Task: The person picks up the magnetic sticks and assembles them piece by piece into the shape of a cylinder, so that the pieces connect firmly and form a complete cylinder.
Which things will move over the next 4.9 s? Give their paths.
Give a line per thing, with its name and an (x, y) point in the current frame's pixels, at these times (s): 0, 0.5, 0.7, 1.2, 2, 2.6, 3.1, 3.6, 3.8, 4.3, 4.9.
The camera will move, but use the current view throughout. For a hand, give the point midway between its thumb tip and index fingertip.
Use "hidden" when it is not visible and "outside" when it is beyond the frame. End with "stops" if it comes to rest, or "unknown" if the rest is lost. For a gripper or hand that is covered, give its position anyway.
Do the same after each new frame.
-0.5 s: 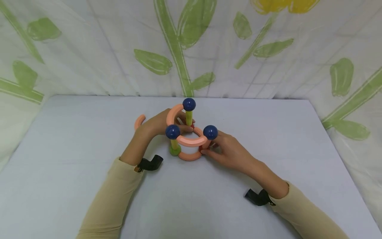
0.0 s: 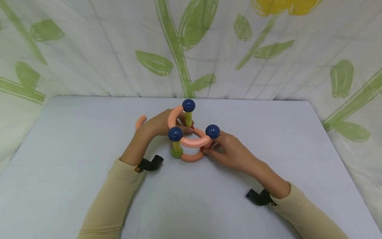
curved peach magnetic stick: (173, 115) (174, 118) (176, 120) (175, 131) (175, 140) (183, 143) (189, 144) (193, 144) stops
left hand: (189, 130) (188, 129) (186, 131) (179, 136) (171, 142) (177, 145) (174, 149) (177, 150) stops
right hand: (201, 149) (204, 145) (205, 143) (208, 140) (200, 136) (197, 133) (196, 129) stops

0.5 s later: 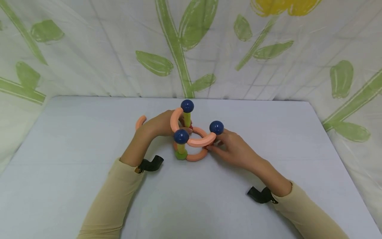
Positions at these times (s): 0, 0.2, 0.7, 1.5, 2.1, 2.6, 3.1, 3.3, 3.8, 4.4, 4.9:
curved peach magnetic stick: (174, 118) (176, 120) (175, 131) (175, 140) (183, 143) (189, 144) (193, 145) stops
left hand: (188, 130) (186, 131) (179, 136) (171, 142) (177, 145) (174, 149) (177, 151) stops
right hand: (204, 145) (205, 143) (208, 140) (200, 137) (197, 133) (196, 129) stops

